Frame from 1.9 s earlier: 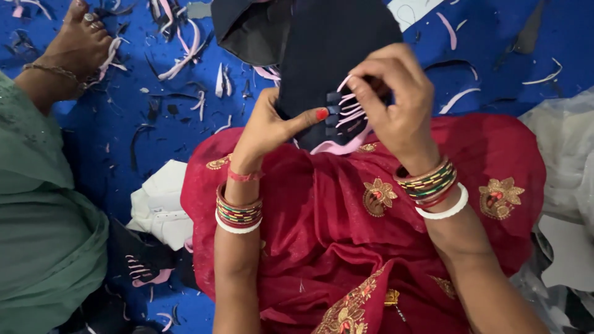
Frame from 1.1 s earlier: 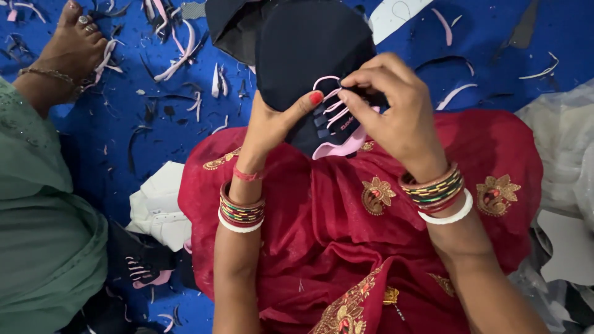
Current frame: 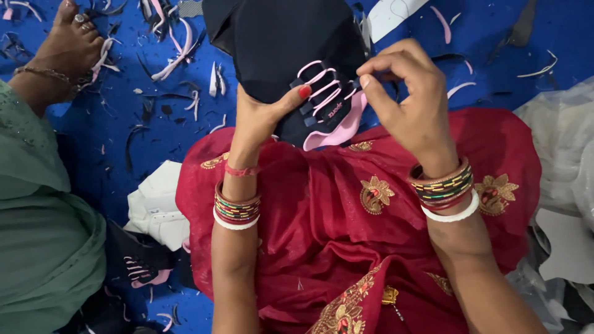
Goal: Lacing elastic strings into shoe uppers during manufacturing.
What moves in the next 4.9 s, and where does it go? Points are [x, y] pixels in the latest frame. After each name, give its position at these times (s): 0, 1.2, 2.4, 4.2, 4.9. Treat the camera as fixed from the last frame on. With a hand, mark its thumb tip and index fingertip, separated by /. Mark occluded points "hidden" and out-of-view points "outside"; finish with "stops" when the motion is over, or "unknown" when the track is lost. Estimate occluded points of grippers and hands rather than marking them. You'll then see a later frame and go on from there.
navy shoe upper with pink laces: [302, 65] [292, 57] [290, 58] [408, 35] hidden
left hand: [306, 90]/[294, 65] [300, 82]/[287, 58] [290, 81]/[280, 58] [232, 78]/[233, 68] [247, 74]/[237, 71]
right hand: [367, 76]/[366, 71] [348, 80]/[351, 67] [347, 78]/[351, 68] outside outside

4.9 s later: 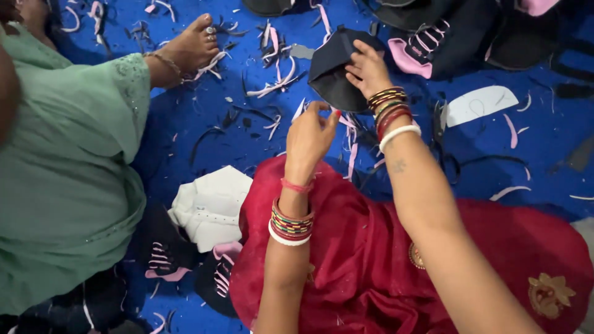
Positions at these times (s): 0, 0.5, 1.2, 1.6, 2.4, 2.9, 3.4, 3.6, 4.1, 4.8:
navy shoe upper with pink laces: [342, 70] [374, 97] [459, 128] [463, 134] [433, 134] [415, 116] [418, 116] [419, 116] [423, 119] [429, 122]
left hand: [336, 112]/[326, 108] [344, 105]/[328, 62] [377, 142]/[384, 102] [374, 139]/[383, 108] [368, 151]/[372, 135] [370, 148]/[369, 126] [378, 148]/[376, 132] [377, 148]/[377, 131] [380, 151]/[376, 135] [383, 157]/[377, 142]
right hand: [355, 51]/[354, 42] [374, 71]/[385, 67] [478, 116]/[436, 107] [484, 135]/[458, 125] [449, 131]/[441, 114] [435, 138]/[444, 129] [412, 145]/[419, 142] [403, 150]/[416, 144] [395, 151]/[410, 152] [416, 140]/[425, 137]

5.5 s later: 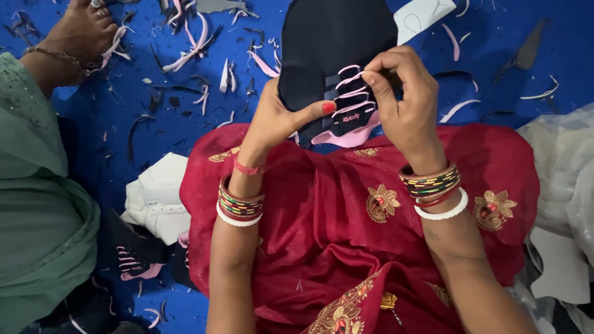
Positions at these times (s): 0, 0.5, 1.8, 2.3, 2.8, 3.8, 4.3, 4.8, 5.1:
navy shoe upper with pink laces: [338, 67] [336, 66] [336, 72] [318, 68] [329, 74] [330, 73] [331, 73] [321, 59] [323, 50]
left hand: [331, 110]/[323, 90] [331, 104]/[322, 96] [329, 108]/[320, 94] [310, 101]/[302, 86] [321, 108]/[312, 93] [321, 106]/[313, 92] [326, 103]/[317, 79] [302, 82]/[299, 81] [274, 51]/[292, 47]
right hand: [363, 72]/[374, 71] [351, 84]/[354, 71] [352, 97]/[356, 87] [371, 85]/[378, 80] [341, 96]/[341, 88] [334, 96]/[339, 88] [348, 81]/[356, 80] [375, 78]/[361, 72] [376, 59]/[397, 14]

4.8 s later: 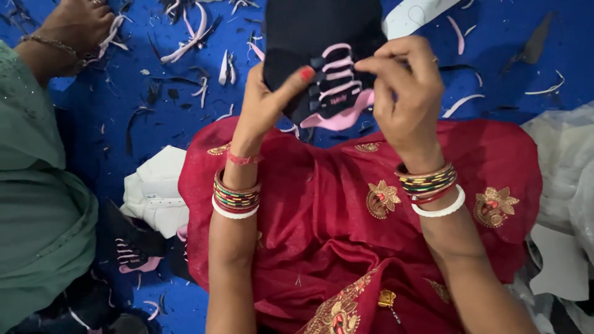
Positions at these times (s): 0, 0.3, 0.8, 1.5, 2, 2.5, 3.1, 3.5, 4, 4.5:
navy shoe upper with pink laces: [325, 54] [326, 45] [356, 47] [338, 58] hidden hidden hidden hidden hidden hidden
navy shoe upper with pink laces: hidden hidden hidden hidden outside outside outside [334, 71] [328, 43] [342, 70]
left hand: [304, 77]/[302, 77] [276, 45]/[295, 41] [307, 67]/[307, 48] [302, 70]/[260, 17] outside [339, 106]/[334, 87] [328, 77]/[308, 52] [288, 66]/[319, 57] [299, 90]/[300, 62] [313, 115]/[315, 74]
right hand: [379, 73]/[365, 67] [381, 55]/[403, 9] [424, 40]/[401, 12] [383, 57]/[423, 0] [414, 38]/[411, 30] outside [358, 18]/outside [372, 107]/[342, 84] [370, 122]/[376, 82] [383, 72]/[434, 9]

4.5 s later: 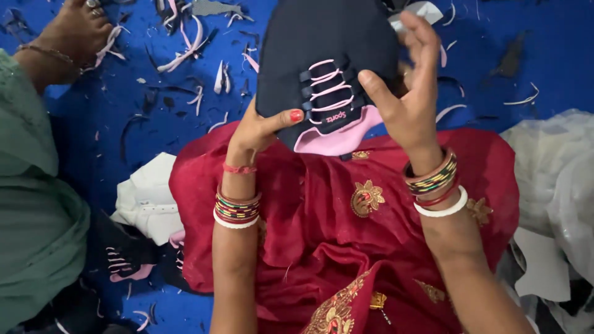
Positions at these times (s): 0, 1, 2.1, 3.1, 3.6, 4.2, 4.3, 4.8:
navy shoe upper with pink laces: [327, 72] [315, 65] [317, 72] [311, 68] [322, 74] [324, 75] stops
left hand: [300, 116]/[302, 79] [306, 108]/[303, 89] [307, 122]/[300, 92] [304, 115]/[294, 76] [315, 119]/[308, 93] [315, 108]/[309, 99] [317, 110]/[309, 100] [314, 105]/[312, 96]
right hand: [363, 74]/[407, 18] [353, 86]/[354, 77] [338, 105]/[339, 99] [364, 78]/[366, 74] [336, 94]/[340, 92] [341, 91]/[344, 82] [343, 91]/[344, 83] [360, 79]/[364, 74]

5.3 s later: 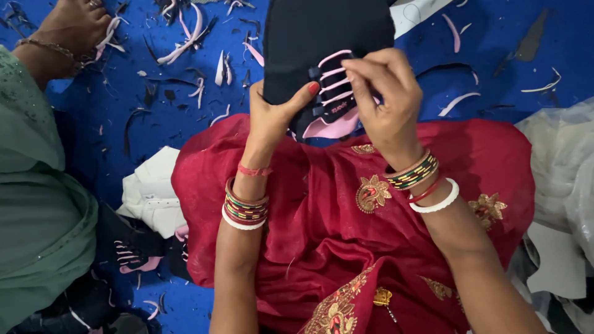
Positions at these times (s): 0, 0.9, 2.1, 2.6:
right hand: [351, 72]/[350, 63] [349, 71]/[353, 66] [350, 81]/[346, 66] [336, 81]/[338, 77]

